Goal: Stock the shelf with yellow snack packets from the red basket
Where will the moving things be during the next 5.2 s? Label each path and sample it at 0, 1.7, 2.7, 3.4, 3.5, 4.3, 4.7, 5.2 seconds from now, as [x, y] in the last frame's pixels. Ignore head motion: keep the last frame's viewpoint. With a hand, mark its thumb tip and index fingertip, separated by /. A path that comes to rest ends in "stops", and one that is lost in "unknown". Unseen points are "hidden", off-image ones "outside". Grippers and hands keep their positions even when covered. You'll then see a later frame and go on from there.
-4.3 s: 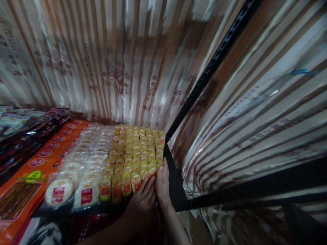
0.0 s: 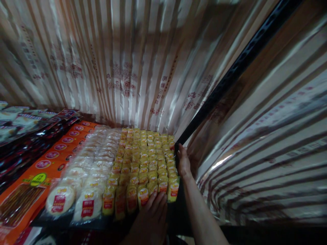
yellow snack packet: hidden hidden hidden hidden hidden outside [150, 241] [147, 232]
left hand: [169, 223]/[168, 203] outside/[169, 243] unknown
right hand: [186, 148]/[178, 143] [197, 223]/[192, 201] unknown

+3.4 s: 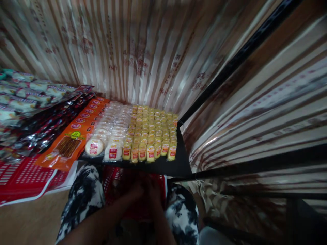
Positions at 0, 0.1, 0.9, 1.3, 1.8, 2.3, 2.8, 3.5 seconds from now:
yellow snack packet: hidden hidden [154, 185] [155, 178] [153, 174] [158, 171] [163, 155] [162, 152]
left hand: [149, 185]/[151, 181] [147, 189]/[150, 187] [160, 212]/[157, 189] [158, 197]/[157, 184] [153, 182]/[157, 187] [168, 169]/[165, 180] [166, 166]/[167, 156] [163, 166]/[167, 159]
right hand: [148, 178]/[146, 177] [150, 180]/[148, 179] [163, 184]/[160, 182] [170, 183]/[165, 178] [168, 184]/[167, 174] [167, 183]/[166, 172] [168, 164]/[170, 158] [168, 166]/[165, 162]

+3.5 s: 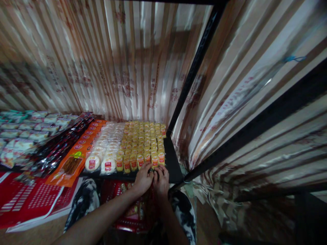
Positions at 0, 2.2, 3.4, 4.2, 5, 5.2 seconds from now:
yellow snack packet: hidden hidden [162, 163] [170, 130] [167, 133] [166, 135]
left hand: [151, 172]/[154, 166] [138, 187]/[139, 188] [160, 164]/[161, 157] [168, 128]/[170, 126] [165, 131]/[167, 130] [164, 131]/[165, 132]

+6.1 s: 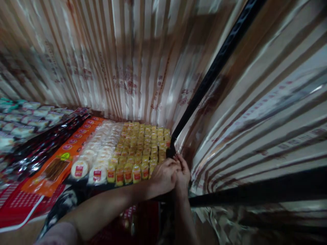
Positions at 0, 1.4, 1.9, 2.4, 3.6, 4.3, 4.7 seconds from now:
yellow snack packet: hidden hidden hidden [129, 218] [143, 220] [157, 215] [166, 191]

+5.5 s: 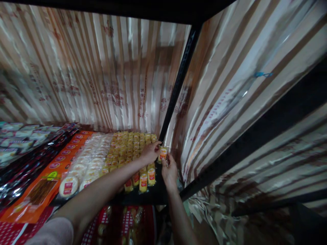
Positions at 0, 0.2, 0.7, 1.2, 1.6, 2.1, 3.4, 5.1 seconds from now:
yellow snack packet: [163, 154] [163, 150] [159, 149] [157, 149] stops
left hand: [160, 151]/[162, 145] [159, 146]/[162, 144] [156, 145]/[157, 145] [155, 145]/[155, 145] [155, 146]/[156, 147] [154, 148]/[156, 150] [152, 210]/[159, 211] unknown
right hand: [164, 158]/[165, 152] [164, 154]/[165, 147] [162, 153]/[163, 147] [159, 157]/[159, 150] [160, 159]/[157, 152] [160, 159]/[156, 152] [154, 201]/[152, 192] unknown

